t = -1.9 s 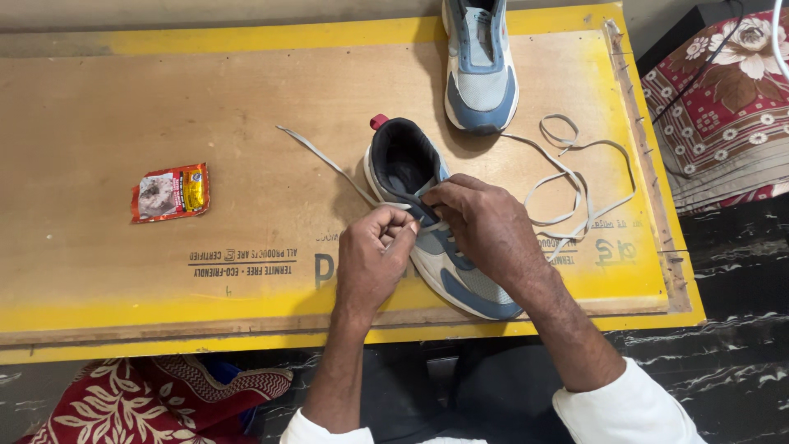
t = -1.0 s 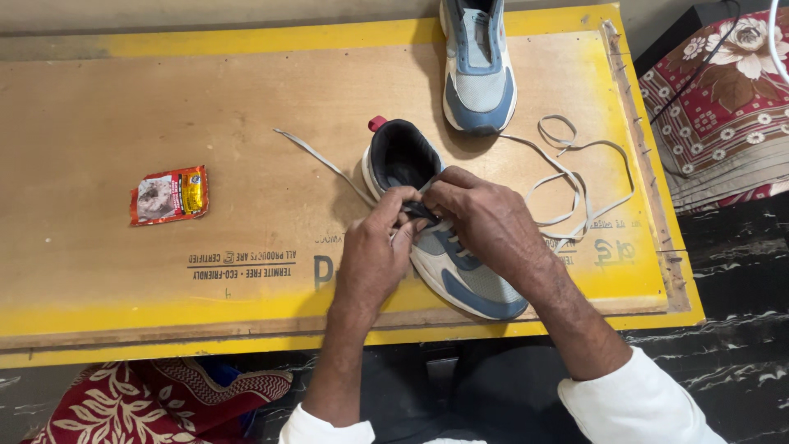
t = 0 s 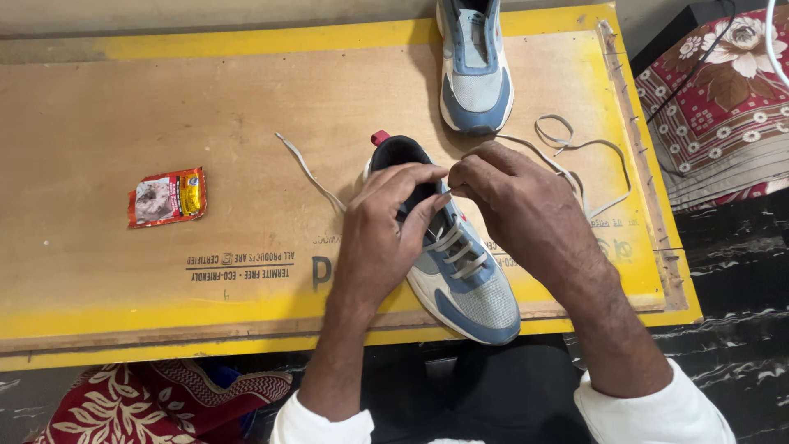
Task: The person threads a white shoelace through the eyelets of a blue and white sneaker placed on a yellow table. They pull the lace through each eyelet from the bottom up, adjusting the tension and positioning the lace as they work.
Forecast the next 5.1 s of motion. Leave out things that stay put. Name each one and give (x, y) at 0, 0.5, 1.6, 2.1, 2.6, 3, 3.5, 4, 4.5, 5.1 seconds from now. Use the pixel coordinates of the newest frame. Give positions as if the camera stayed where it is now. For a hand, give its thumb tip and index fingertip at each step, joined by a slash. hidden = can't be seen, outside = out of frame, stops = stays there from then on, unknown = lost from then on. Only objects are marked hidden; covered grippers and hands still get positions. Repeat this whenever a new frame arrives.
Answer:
left hand: (443, 200)/(441, 169) (433, 195)/(434, 192) (442, 200)/(439, 205) (435, 200)/(444, 169) (423, 207)/(450, 179) (420, 202)/(444, 180) (417, 210)/(444, 178) (419, 207)/(446, 177) (416, 231)/(406, 230) (416, 192)/(406, 212)
right hand: (462, 189)/(460, 179) (450, 196)/(461, 174) (456, 212)/(456, 191) (458, 201)/(453, 192) (547, 142)/(547, 146) (495, 183)/(497, 163) (546, 146)/(550, 144) (473, 198)/(472, 173) (454, 227)/(454, 202) (464, 215)/(466, 217)

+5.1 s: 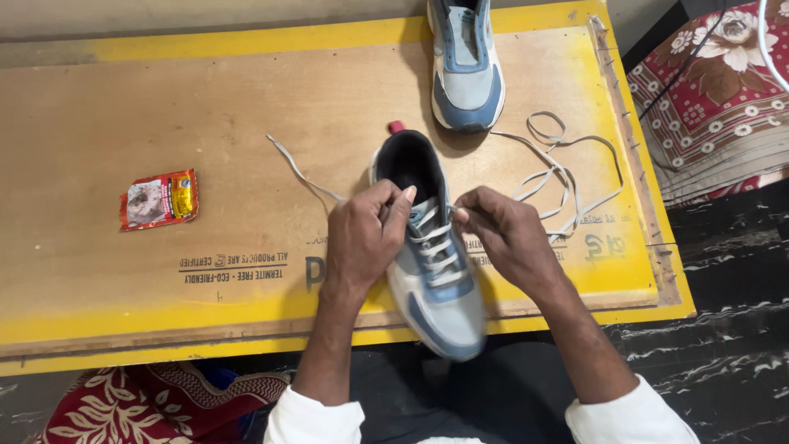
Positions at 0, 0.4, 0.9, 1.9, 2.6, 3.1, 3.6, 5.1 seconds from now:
blue and white sneaker: (428, 243) (416, 243) (412, 248) (417, 249) stops
white shoelace: (432, 233) (414, 236) (408, 231) (412, 243) (409, 242) (410, 240) (418, 242) (419, 237)
left hand: (410, 191)/(401, 212) (415, 193)/(408, 186) (403, 228)/(389, 229) (397, 233)/(392, 236) (398, 227)/(403, 226) (381, 227)/(383, 202) (406, 205)/(422, 193) (396, 217)/(397, 201)
right hand: (458, 214)/(461, 215) (469, 230)/(468, 223) (420, 232)/(422, 216) (417, 217)/(430, 221) (413, 219)/(427, 219) (416, 217)/(429, 220) (427, 207)/(433, 207) (459, 202)/(467, 189)

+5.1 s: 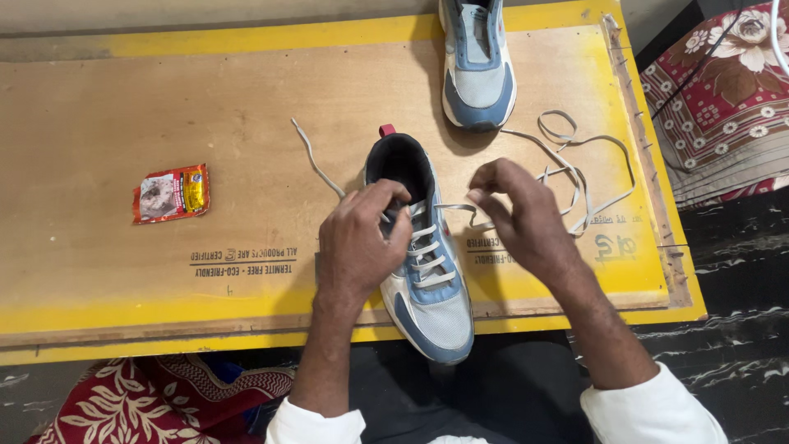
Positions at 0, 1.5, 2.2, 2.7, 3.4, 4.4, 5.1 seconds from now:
white shoelace: (425, 233) (425, 234) (424, 233) (421, 234) (424, 232) (425, 233) (443, 205)
left hand: (402, 213)/(404, 197) (419, 206)/(416, 209) (419, 207)/(418, 202) (412, 191)/(414, 197) (407, 213)/(400, 206) (388, 261)/(406, 261) (445, 178)/(439, 178)
right hand: (466, 199)/(473, 185) (457, 190)/(453, 202) (441, 209)/(449, 202) (453, 191)/(450, 205) (460, 196)/(456, 205) (381, 323)/(373, 299) (534, 194)/(534, 177)

